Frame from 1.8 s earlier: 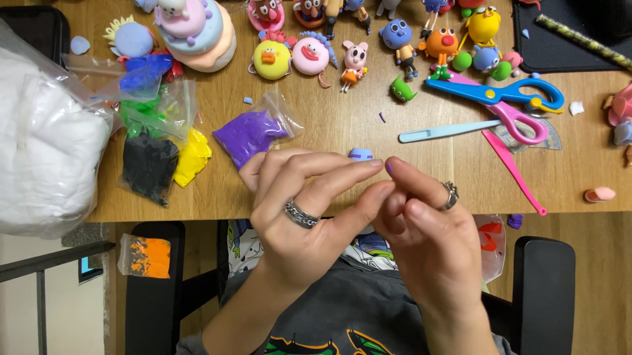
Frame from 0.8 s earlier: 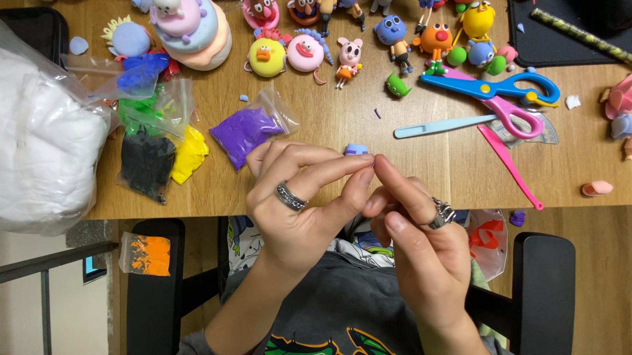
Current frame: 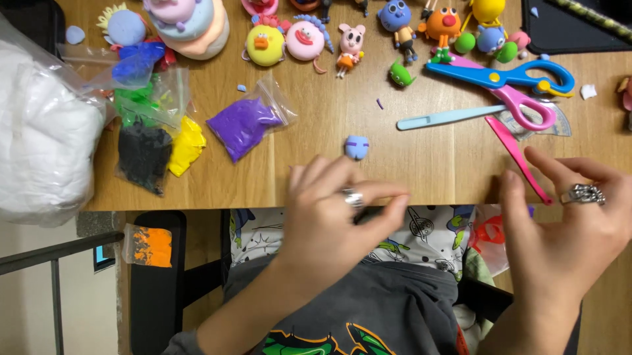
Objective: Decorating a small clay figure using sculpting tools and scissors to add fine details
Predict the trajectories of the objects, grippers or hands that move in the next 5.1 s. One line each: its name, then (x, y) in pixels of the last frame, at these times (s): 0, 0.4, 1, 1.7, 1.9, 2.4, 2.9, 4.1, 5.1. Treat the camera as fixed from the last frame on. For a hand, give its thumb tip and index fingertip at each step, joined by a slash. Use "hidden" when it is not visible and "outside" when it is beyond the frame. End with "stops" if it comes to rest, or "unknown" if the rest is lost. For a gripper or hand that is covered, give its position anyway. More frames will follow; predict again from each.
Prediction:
pink plastic sculpting knife: (517, 159) (517, 159) (513, 164) (501, 195) (493, 191) (471, 170) (471, 171) (459, 173) (506, 149)
left hand: (403, 196)/(403, 196) (432, 161)/(413, 172) (421, 162)/(419, 174) (385, 171)/(383, 167) (376, 172)/(373, 168) (417, 165)/(413, 156) (413, 164)/(416, 158) (402, 160)/(405, 161) (350, 160)/(351, 127)
right hand: (517, 165)/(537, 146) (518, 163)/(531, 151) (513, 165)/(520, 160) (505, 202)/(511, 195) (509, 194)/(507, 195) (483, 170)/(477, 172) (481, 171)/(476, 172) (466, 168)/(468, 173) (416, 199)/(424, 172)

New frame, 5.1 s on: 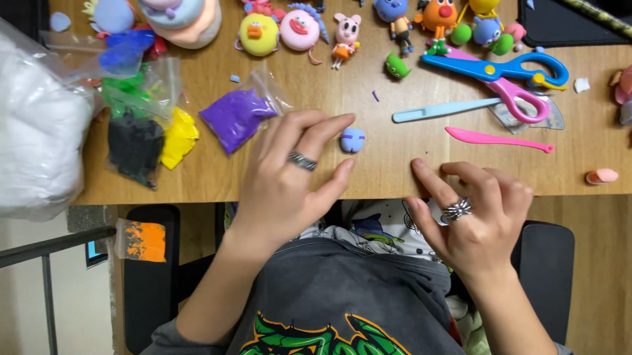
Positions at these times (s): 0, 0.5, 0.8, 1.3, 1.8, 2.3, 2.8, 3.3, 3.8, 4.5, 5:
light blue clay figure body with purple stripes: (353, 140) (349, 145) (373, 157) (390, 152) (390, 153) (389, 153) (385, 151) (349, 134) (340, 128) stops
tiny purple clay strip: hidden (421, 157) (418, 164) (422, 154) (411, 157) (405, 157) (415, 160) (418, 152) (401, 159) (418, 160) hidden
left hand: (346, 153)/(347, 119) (353, 158)/(355, 114) (385, 179)/(378, 135) (380, 169)/(390, 136) (390, 177)/(384, 147) (387, 174)/(381, 148) (384, 171)/(380, 143) (341, 141)/(354, 120) (400, 163)/(397, 161) (416, 173)/(409, 163) (413, 165)/(413, 162)
right hand: (412, 192)/(420, 165) (444, 185)/(416, 158) (417, 187)/(409, 163) (440, 184)/(421, 154) (420, 215)/(418, 162) (410, 223)/(408, 160) (427, 211)/(419, 165) (450, 195)/(415, 154) (438, 204)/(396, 161) (454, 205)/(412, 161) (451, 214)/(407, 163)

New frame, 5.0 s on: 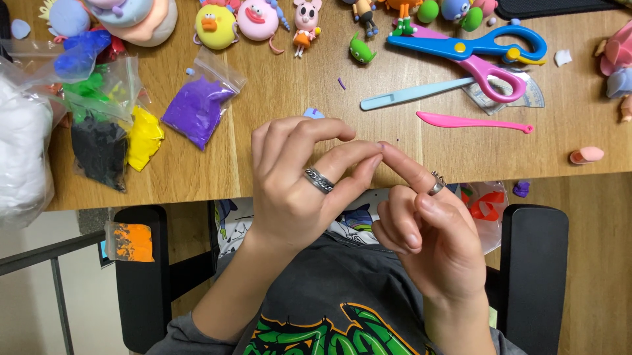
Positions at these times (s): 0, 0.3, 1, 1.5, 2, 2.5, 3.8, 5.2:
pink plastic sculpting knife: (473, 123) (473, 123) (473, 123) (473, 123) (473, 123) (473, 123) (461, 172) (364, 169)
tiny purple clay strip: hidden hidden hidden hidden (380, 167) (366, 143) stops
left hand: (379, 150)/(378, 147) (375, 157)/(373, 159) (377, 171)/(376, 171) (369, 173)/(367, 166) (340, 160)/(342, 165) (148, 126)/(174, 147) (298, 164)/(297, 164) (267, 102)/(270, 84)
right hand: (419, 200)/(378, 149) (413, 203)/(398, 145) (397, 174)/(401, 171) (385, 172)/(393, 171) (382, 167)/(386, 166) (394, 139)/(389, 121) (481, 179)/(474, 172) (363, 177)/(376, 201)

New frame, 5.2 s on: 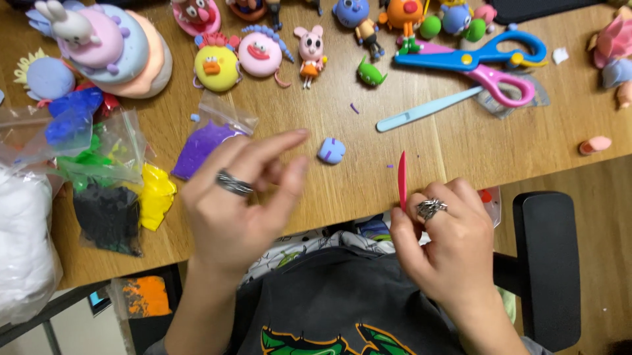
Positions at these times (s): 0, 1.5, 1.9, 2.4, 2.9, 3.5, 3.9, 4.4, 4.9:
light blue clay figure body with purple stripes: (331, 150) (331, 150) (331, 150) (331, 150) (331, 150) (331, 150) (332, 152) (366, 185) (386, 192)
pink plastic sculpting knife: (403, 202) (397, 183) (394, 191) (381, 193) (515, 148) (526, 168) stops
tiny purple clay strip: (390, 166) (390, 166) (390, 166) (390, 166) (390, 166) (412, 171) (431, 175) (429, 186) (412, 194)
left hand: (301, 154)/(302, 135) (365, 214)/(399, 181) (354, 198)/(376, 171) (355, 190)/(370, 175) (346, 184)/(349, 166) (342, 177)/(339, 134) (342, 168)/(344, 127) (378, 211)/(364, 160) (386, 216)/(389, 178)
right hand: (396, 205)/(413, 228) (390, 205)/(417, 232) (388, 209)/(418, 232) (420, 196)/(444, 221) (492, 136)/(519, 138) (376, 222)/(392, 174) (553, 218)/(433, 182) (543, 240)/(430, 189) (512, 282)/(421, 196)

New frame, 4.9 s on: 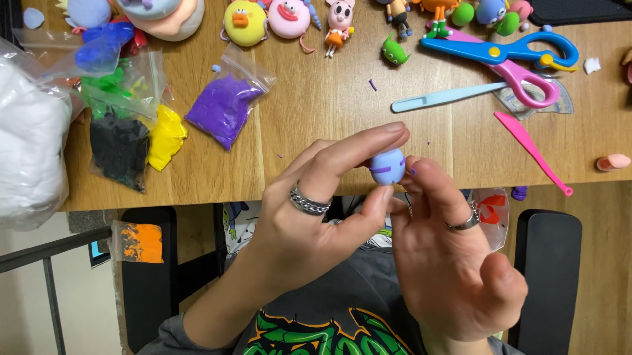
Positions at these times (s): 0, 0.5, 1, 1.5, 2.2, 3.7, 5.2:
light blue clay figure body with purple stripes: (387, 166) (388, 176) (371, 154) (385, 155) (386, 157) (386, 157) (385, 181)
tiny purple clay strip: (412, 171) (416, 171) (407, 168) (399, 165) hidden hidden hidden
left hand: (382, 181)/(390, 135) (384, 185)/(392, 144) (381, 162)/(372, 120) (371, 170)/(384, 145) (380, 178)/(382, 154) (380, 175)/(385, 156) (382, 207)/(394, 161)
right hand: (496, 260)/(420, 170) (516, 233)/(419, 170) (437, 249)/(417, 171) (404, 258)/(416, 172) (375, 260)/(417, 177) (379, 262)/(421, 180) (408, 222)/(419, 181)

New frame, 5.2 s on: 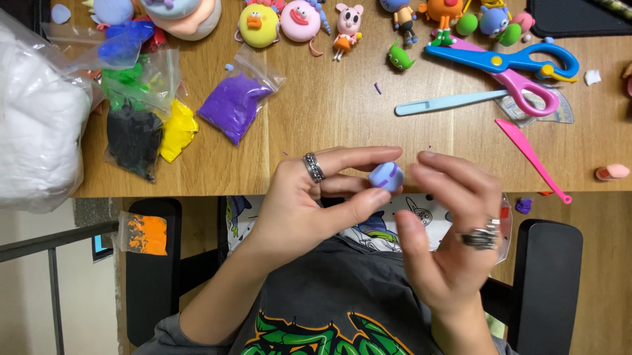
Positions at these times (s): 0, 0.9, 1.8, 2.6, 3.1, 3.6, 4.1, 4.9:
light blue clay figure body with purple stripes: (386, 177) (377, 181) (376, 183) (378, 188) (378, 189) (371, 193) (360, 176) outside
pink plastic sculpting knife: (532, 160) (532, 160) (532, 160) (532, 160) (532, 160) (532, 160) (532, 160) (535, 179)
left hand: (382, 198)/(395, 155) (369, 201)/(379, 176) (369, 199)/(381, 176) (372, 205)/(382, 181) (371, 206)/(381, 179) (365, 206)/(374, 179) (352, 190)/(362, 163) (420, 0)/outside
right hand: (406, 213)/(418, 174) (406, 186)/(406, 154) (400, 181)/(406, 153) (397, 193)/(411, 158) (416, 190)/(413, 159) (397, 193)/(424, 162) (517, 130)/(527, 125) (535, 197)/(533, 181)

